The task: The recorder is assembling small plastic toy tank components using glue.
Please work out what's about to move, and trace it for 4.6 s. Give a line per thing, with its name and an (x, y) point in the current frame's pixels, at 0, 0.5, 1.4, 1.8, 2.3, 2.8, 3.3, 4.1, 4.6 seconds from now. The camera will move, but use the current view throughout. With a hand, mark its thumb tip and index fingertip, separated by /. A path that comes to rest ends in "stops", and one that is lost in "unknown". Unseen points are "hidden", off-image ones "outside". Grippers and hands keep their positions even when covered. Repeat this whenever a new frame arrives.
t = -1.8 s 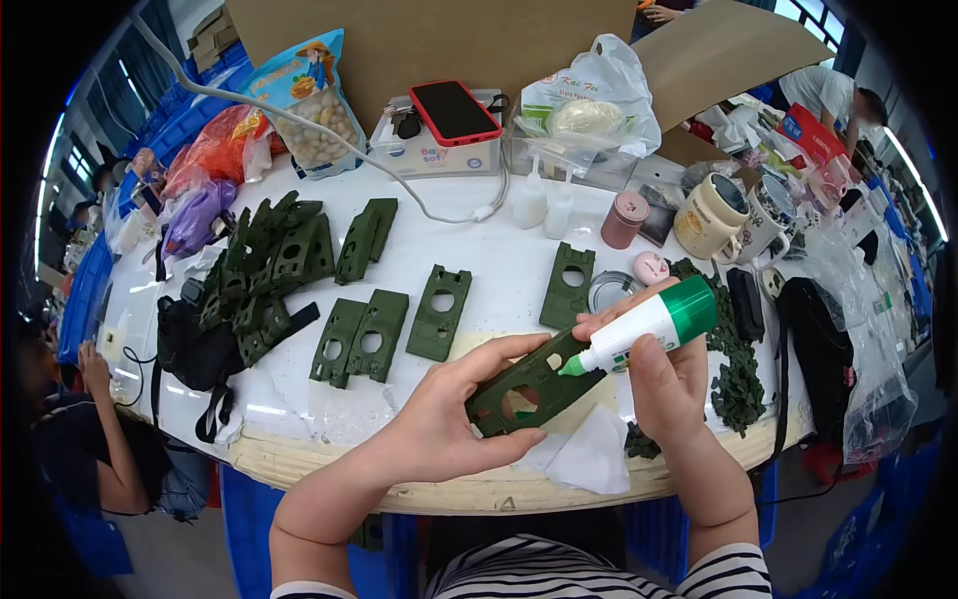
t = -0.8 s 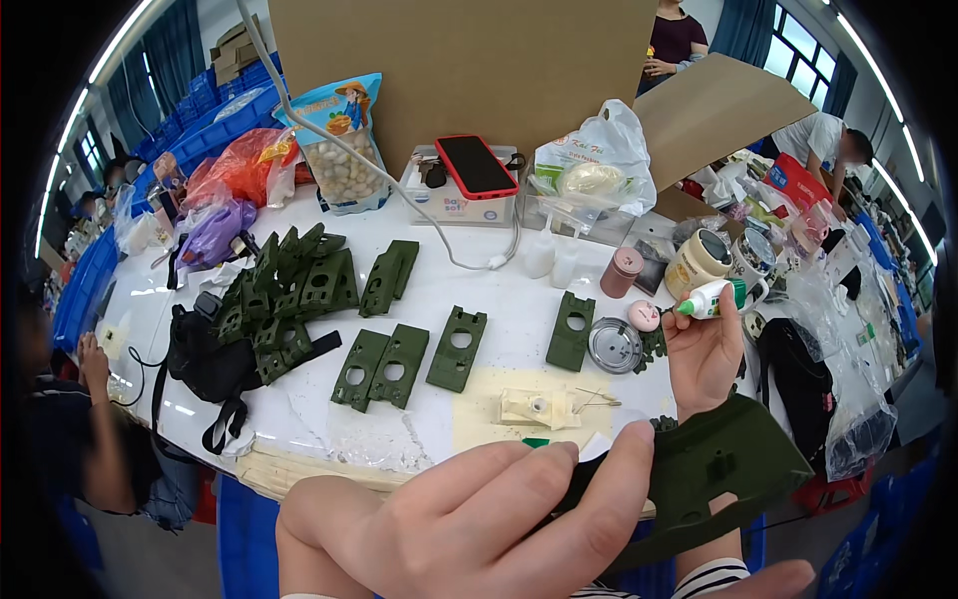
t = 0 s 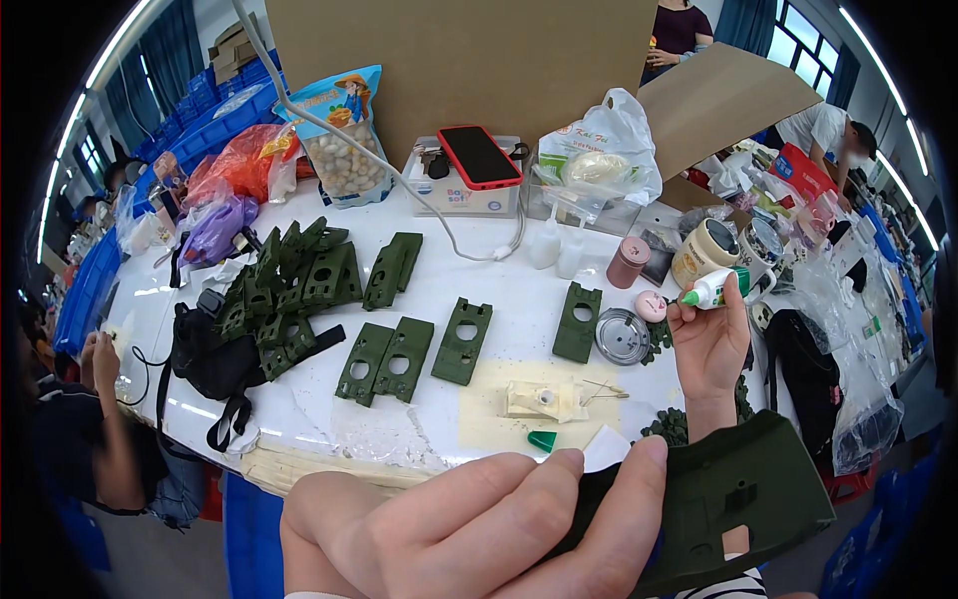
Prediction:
green toy tank hull: (692, 512) (697, 518) (528, 406) (540, 422) (533, 411) stops
white and green glue bottle: (716, 289) (719, 290) (705, 335) (634, 366) (620, 364) stops
left hand: (695, 572)/outside (639, 534)/(707, 517) (520, 462)/(535, 356) (540, 451)/(550, 379) (538, 441)/(545, 376) unknown
right hand: (736, 279)/(711, 274) (740, 282)/(714, 278) (674, 365)/(687, 316) (619, 386)/(616, 345) (603, 384)/(608, 347) (601, 389)/(606, 351) (604, 386)/(609, 350) (603, 388)/(604, 354) (612, 384)/(611, 346)

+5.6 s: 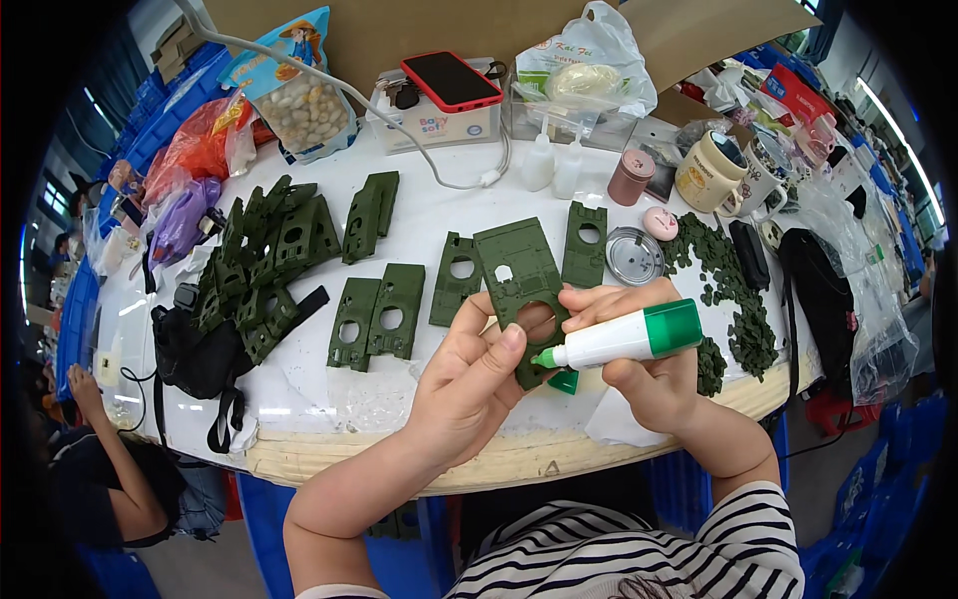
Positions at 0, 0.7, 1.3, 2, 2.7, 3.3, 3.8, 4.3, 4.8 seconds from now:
green toy tank hull: (525, 297) (526, 296) (523, 294) (524, 294) (527, 302) (526, 303) (524, 300) (524, 300) (503, 278)
white and green glue bottle: (623, 337) (619, 337) (621, 338) (619, 341) (656, 308) (653, 312) (655, 312) (654, 314) (722, 338)
left hand: (509, 325)/(526, 285) (513, 326)/(525, 283) (508, 321)/(524, 283) (508, 320)/(523, 283) (502, 311)/(528, 281) (499, 313)/(524, 277) (497, 309)/(525, 275) (496, 309)/(526, 276) (470, 280)/(509, 250)
right hand: (597, 377)/(593, 323) (594, 377)/(585, 328) (597, 380)/(588, 332) (592, 382)/(590, 329) (644, 334)/(617, 299) (632, 341)/(616, 300) (650, 340)/(616, 300) (648, 342)/(611, 303) (707, 360)/(695, 304)

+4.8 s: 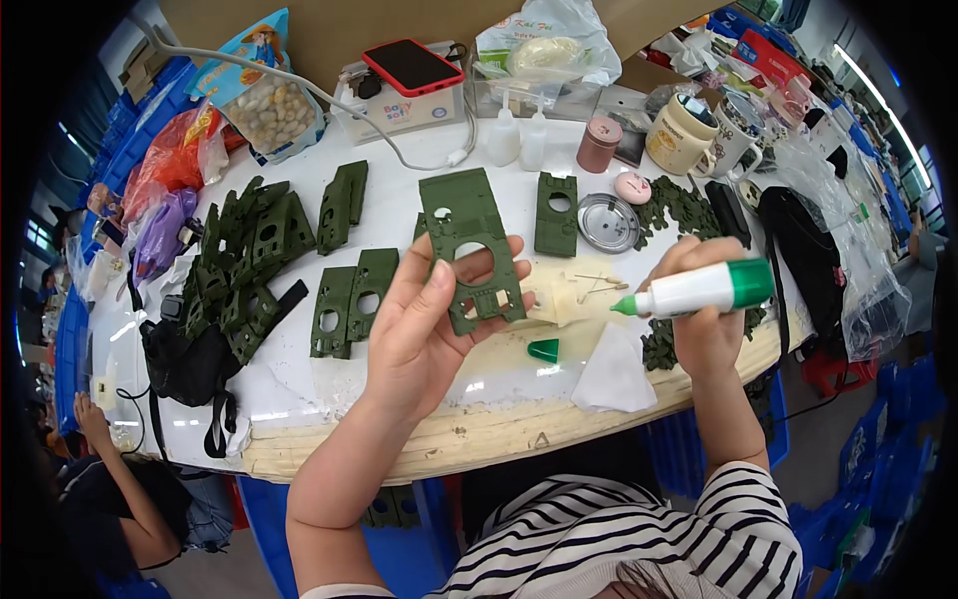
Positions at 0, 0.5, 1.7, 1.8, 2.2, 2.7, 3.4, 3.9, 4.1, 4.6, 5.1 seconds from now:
green toy tank hull: (470, 250) (454, 242) (540, 314) (540, 312) (520, 298) (527, 272) (466, 269) (472, 274) (475, 279) (497, 301) (511, 317)
white and green glue bottle: (698, 291) (603, 373) (596, 366) stops
small green hatch piece: hidden hidden hidden (664, 209) (585, 225) (586, 234) (588, 248) (582, 250) (583, 253) (577, 255) (563, 289)
left hand: (436, 254)/(475, 223) (417, 252)/(451, 214) (509, 313)/(534, 264) (508, 311)/(534, 262) (474, 284)/(514, 251) (468, 314)/(500, 231) (493, 306)/(449, 232) (499, 314)/(457, 235) (501, 316)/(461, 238) (524, 339)/(493, 259) (534, 356)/(509, 278)
right hand: (687, 317)/(671, 261) (620, 384)/(599, 347) (674, 235)/(675, 224) (671, 219)/(671, 208) (598, 224)/(582, 220) (589, 244)/(584, 251) (593, 262)/(573, 232) (591, 263)/(575, 241) (600, 259)/(582, 242) (591, 261)/(571, 239) (576, 303)/(575, 285)

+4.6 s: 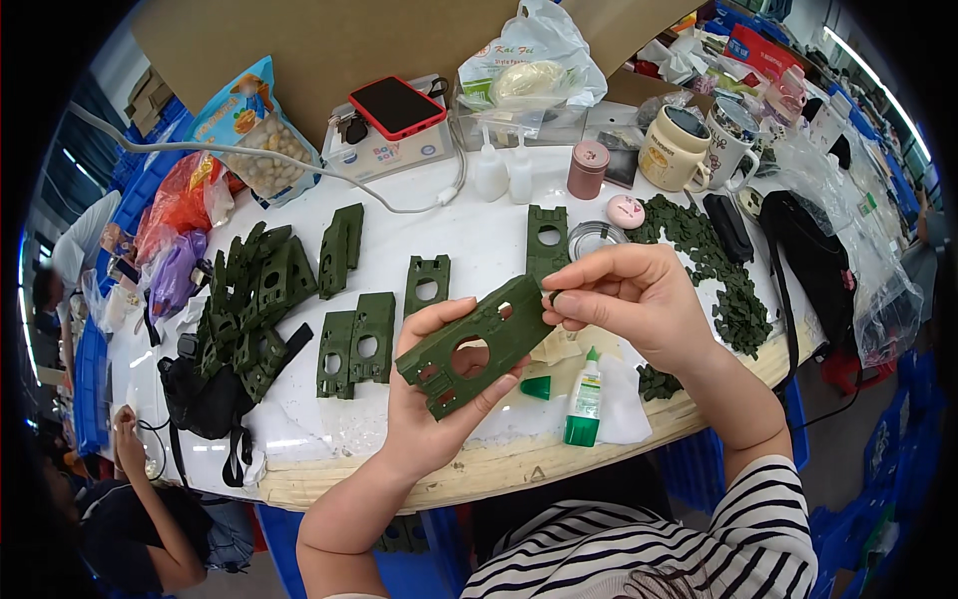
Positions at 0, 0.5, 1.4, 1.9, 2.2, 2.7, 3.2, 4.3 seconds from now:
green toy tank hull: (479, 346) (494, 361) (497, 365) (500, 367) (500, 366) (501, 367) (485, 352) (494, 347)
small green hatch piece: (552, 298) (539, 334) (533, 331) (530, 329) (528, 329) (530, 331) (512, 320) (511, 318)
left hand: (509, 381)/(472, 306) (520, 395)/(488, 325) unknown
right hand: (565, 304)/(548, 281) (552, 347)/(551, 330) unknown

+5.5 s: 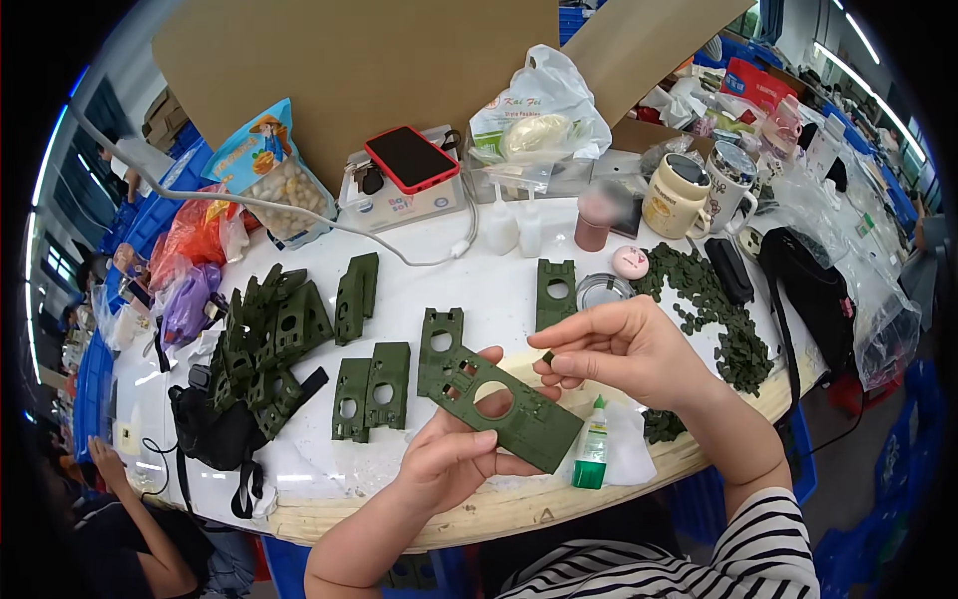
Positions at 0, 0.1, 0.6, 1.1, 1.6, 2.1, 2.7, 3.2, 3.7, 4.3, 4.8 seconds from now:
green toy tank hull: (506, 409) (506, 411) (526, 419) (534, 425) (534, 423) (534, 423) (535, 424) (545, 441) (521, 447) (468, 410) (474, 407)
small green hatch piece: (536, 404) (535, 407) (562, 427) hidden hidden hidden hidden hidden (516, 474) (444, 429) (448, 425)
small green hatch piece: (548, 358) (548, 358) (554, 365) (531, 415) (509, 425) (505, 422) (504, 424) (513, 401) (548, 398) (517, 381) (523, 386)
left hand: (493, 435)/(502, 348) (494, 435)/(501, 349) (520, 441)/(521, 357) (539, 453)/(526, 364) (546, 459)/(532, 373) (546, 459)/(532, 374) (544, 461)/(534, 374) (528, 458)/(548, 382) (473, 402)/(556, 405) (505, 441)/(484, 353) (504, 435)/(499, 355)
right hand: (560, 365)/(537, 347) (561, 359)/(540, 346) (564, 367)/(556, 363) (546, 419)/(548, 409) (525, 429)/(534, 417) (525, 429)/(534, 417) (525, 430)/(538, 420) (566, 430)/(547, 366) (579, 443)/(540, 371) (573, 420)/(579, 365) (716, 355)/(725, 349)

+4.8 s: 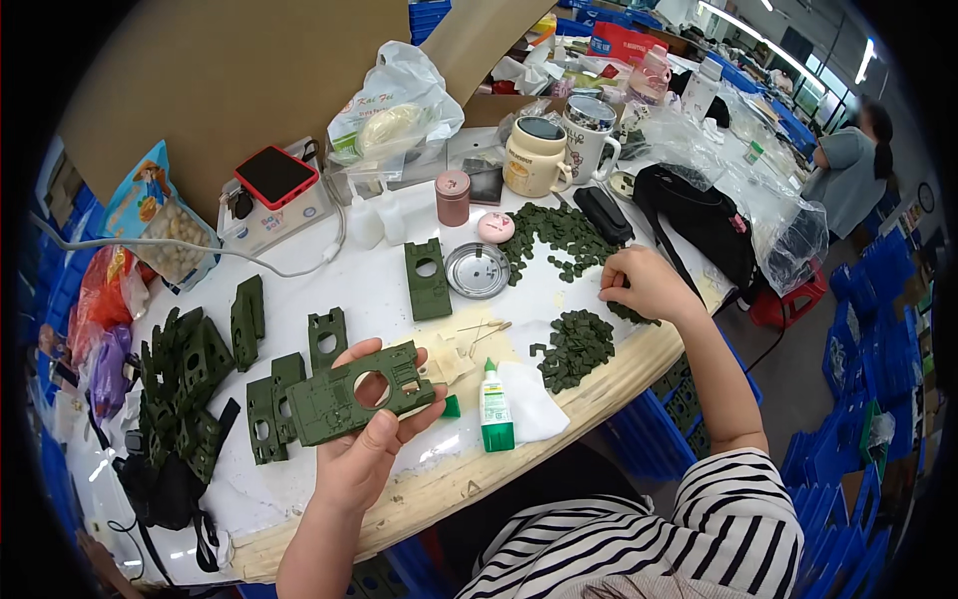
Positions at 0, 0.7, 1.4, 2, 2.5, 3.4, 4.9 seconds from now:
green toy tank hull: (359, 392) (339, 371) (343, 362) (356, 369) (358, 371) (344, 362) (340, 364)
small green hatch piece: (340, 415) (325, 392) (329, 380) (344, 384) (347, 385) (325, 373) (323, 373)
small green hatch piece: (400, 361) (380, 338) (388, 342) (403, 357) (404, 357) (393, 344) (390, 349)
small green hatch piece: hidden (494, 280) (410, 345) (410, 385) (409, 385) (395, 373) (393, 385)
left hand: (390, 410)/(375, 339) (369, 382)/(344, 320) (370, 376)/(356, 322) (391, 387)/(376, 329) (394, 387)/(376, 328) (363, 376)/(363, 322) (365, 386)/(366, 319)
right hand: (607, 297)/(616, 289) (512, 274)/(498, 258) (425, 349)/(426, 343) (429, 385)/(436, 376) (429, 385)/(436, 376) (417, 381)/(394, 360) (420, 402)/(384, 364)

